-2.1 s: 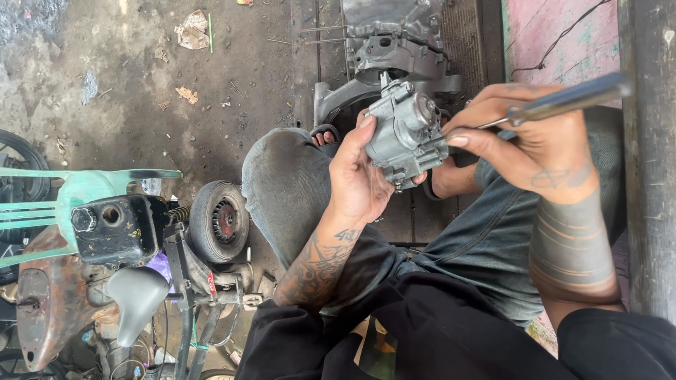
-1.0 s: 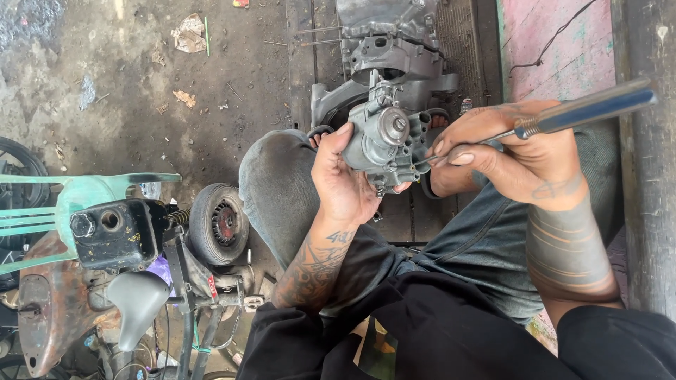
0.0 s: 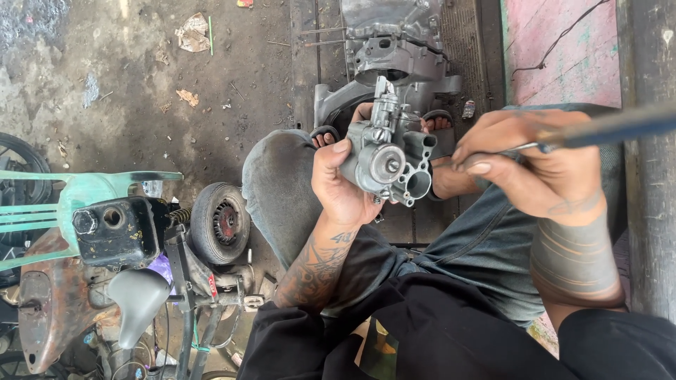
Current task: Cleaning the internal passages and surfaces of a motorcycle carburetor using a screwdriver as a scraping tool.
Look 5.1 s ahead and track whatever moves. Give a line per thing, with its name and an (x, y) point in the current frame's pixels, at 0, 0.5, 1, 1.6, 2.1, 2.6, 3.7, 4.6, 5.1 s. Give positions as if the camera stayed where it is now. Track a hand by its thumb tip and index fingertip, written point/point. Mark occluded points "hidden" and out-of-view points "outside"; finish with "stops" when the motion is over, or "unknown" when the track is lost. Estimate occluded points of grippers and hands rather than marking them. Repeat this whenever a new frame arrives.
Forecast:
gray metal carburetor: (389, 154) (378, 150) (374, 148) (379, 149) (379, 147) (384, 148) (396, 150) stops
blue-handled screwdriver: (560, 138) (545, 154) (517, 153) (506, 152) (554, 138) (518, 169) (521, 158) (515, 137) (516, 150)
left hand: (342, 144)/(379, 105) (333, 121)/(410, 103) (325, 122)/(412, 106) (338, 118)/(402, 102) (342, 124)/(398, 106) (325, 106)/(404, 104) (345, 105)/(419, 122) (349, 101)/(420, 113) (353, 102)/(418, 118)
right hand: (473, 164)/(472, 156) (451, 177)/(453, 167) (439, 168)/(439, 161) (443, 170)/(435, 162) (467, 154)/(465, 146) (445, 170)/(442, 164) (453, 164)/(449, 158) (443, 154)/(442, 144) (442, 161)/(444, 151)

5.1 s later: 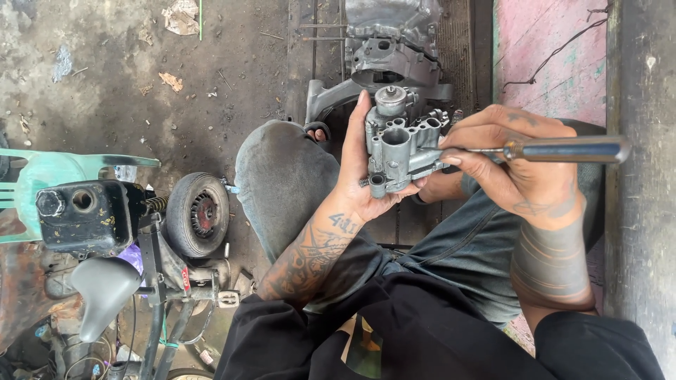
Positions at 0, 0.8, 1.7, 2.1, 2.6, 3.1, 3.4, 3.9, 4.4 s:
blue-handled screwdriver: (522, 151) (522, 133) (508, 149) (507, 148) (510, 140) (518, 117) (515, 122) (487, 131) (508, 115)
left hand: (360, 94)/(423, 115) (357, 94)/(420, 111) (354, 92)/(419, 116) (356, 93)/(423, 111) (358, 95)/(423, 114) (356, 94)/(420, 114) (357, 96)/(421, 115) (352, 94)/(414, 107) (353, 94)/(414, 105)
right hand: (448, 158)/(452, 148) (451, 150)/(451, 141) (439, 163)/(438, 153) (439, 164)/(439, 151) (439, 155)/(442, 145) (442, 145)/(445, 141) (437, 143)/(445, 143) (426, 160)/(431, 154) (450, 144)/(456, 142)

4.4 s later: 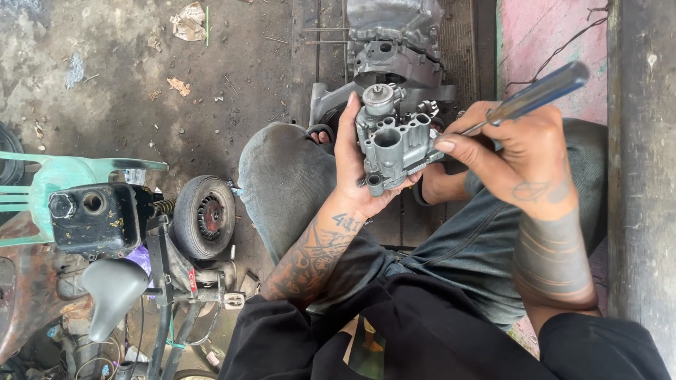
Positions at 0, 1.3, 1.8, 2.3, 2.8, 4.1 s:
blue-handled screwdriver: (501, 114) (500, 130) (518, 148) (497, 145) (487, 167) (501, 162)
left hand: (350, 96)/(409, 106) (346, 100)/(404, 101) (345, 97)/(400, 101) (355, 104)/(398, 95) (351, 101)/(398, 103) (358, 103)/(404, 106)
right hand: (445, 144)/(451, 142) (447, 153)/(448, 147) (442, 172)/(446, 160) (429, 160)/(429, 152) (425, 175)/(423, 163) (434, 161)/(430, 150)

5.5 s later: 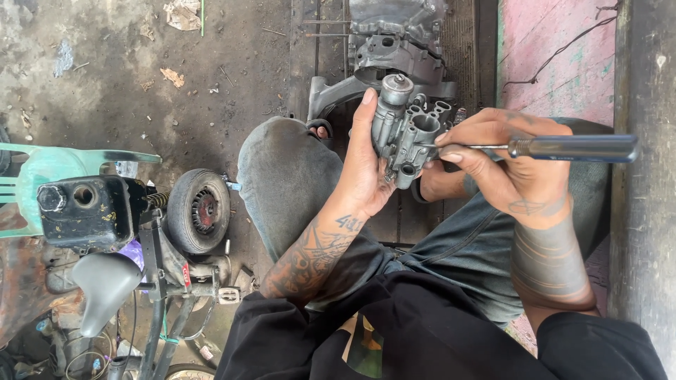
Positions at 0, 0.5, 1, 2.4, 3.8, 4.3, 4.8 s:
blue-handled screwdriver: (523, 147) (523, 152) (521, 147) (501, 144) (487, 144) (493, 153) (483, 156)
left hand: (368, 95)/(414, 99) (368, 97)/(412, 101) (369, 96)/(414, 100) (375, 102)/(414, 97) (368, 110)/(384, 109) (371, 119)/(381, 105) (374, 121)/(382, 105)
right hand: (445, 153)/(449, 142) (445, 158)/(448, 145) (448, 158)/(449, 150) (434, 157)/(437, 154) (435, 157)/(436, 149) (441, 169)/(443, 158) (443, 169)/(438, 161)

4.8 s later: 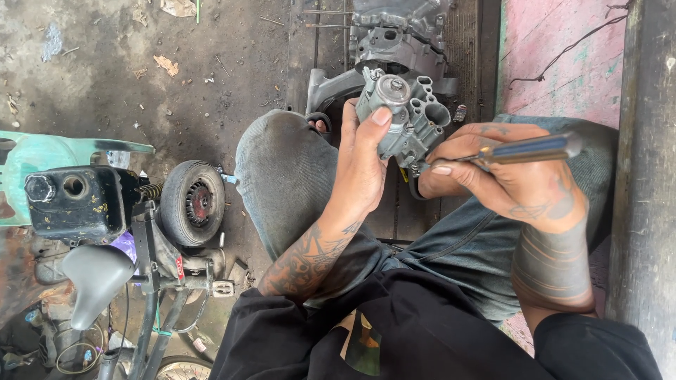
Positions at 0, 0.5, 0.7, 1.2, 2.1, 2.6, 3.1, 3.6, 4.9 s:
gray metal carburetor: (404, 121) (401, 118) (402, 118) (402, 119) (400, 112) (423, 130) (443, 154) (487, 123) (405, 103)
blue-handled screwdriver: (490, 155) (491, 156) (492, 153) (498, 154) (536, 166) (504, 146) (541, 218) (652, 85) (509, 186)
left hand: (378, 117)/(386, 100) (375, 114)/(382, 102) (377, 114)/(383, 103) (375, 117)/(383, 101) (363, 106)/(381, 97) (379, 96)/(442, 104) (397, 153)/(404, 70) (467, 155)/(452, 103) (377, 116)/(378, 78)
right hand: (448, 168)/(444, 160) (448, 167)/(447, 160) (448, 165)/(448, 156) (449, 170)/(447, 162) (456, 144)/(462, 140) (457, 121)/(436, 100) (512, 181)/(493, 164) (641, 59)/(570, 26) (463, 179)/(442, 148)

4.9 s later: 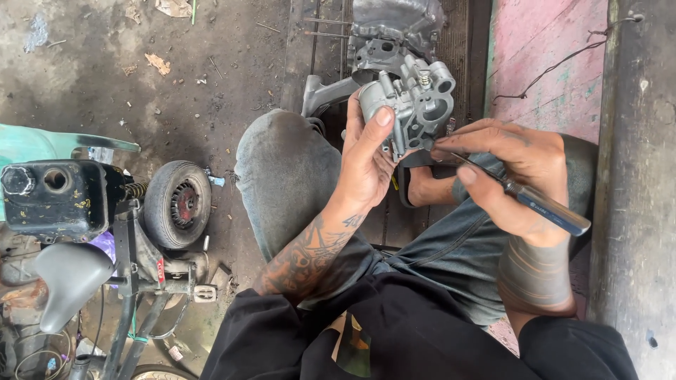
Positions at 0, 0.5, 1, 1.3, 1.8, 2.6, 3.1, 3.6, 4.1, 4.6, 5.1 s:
gray metal carburetor: (410, 107) (406, 106) (416, 106) (413, 108) (422, 111) (418, 108) (422, 115) (423, 114) (424, 116) (421, 117) (427, 119)
blue-handled screwdriver: (510, 186) (530, 182) (469, 187) (520, 194) (490, 180) (519, 204) (533, 189) (538, 193) (559, 186) (550, 182) (523, 172)
left hand: (384, 117)/(384, 83) (380, 115)/(381, 83) (411, 130)/(378, 83) (386, 115)/(385, 84) (411, 127)/(385, 85) (411, 129)/(382, 85) (401, 127)/(391, 89) (405, 131)/(390, 87) (410, 135)/(392, 87) (401, 125)/(393, 89) (432, 150)/(393, 91)
right hand: (467, 179)/(448, 149) (481, 158)/(475, 160) (439, 163)/(440, 152) (475, 174)/(474, 167) (451, 159)/(456, 153) (483, 157)/(489, 152) (488, 150)/(504, 149) (489, 155)/(508, 154) (505, 152)/(519, 149) (504, 144)/(519, 138) (492, 134)/(499, 127)

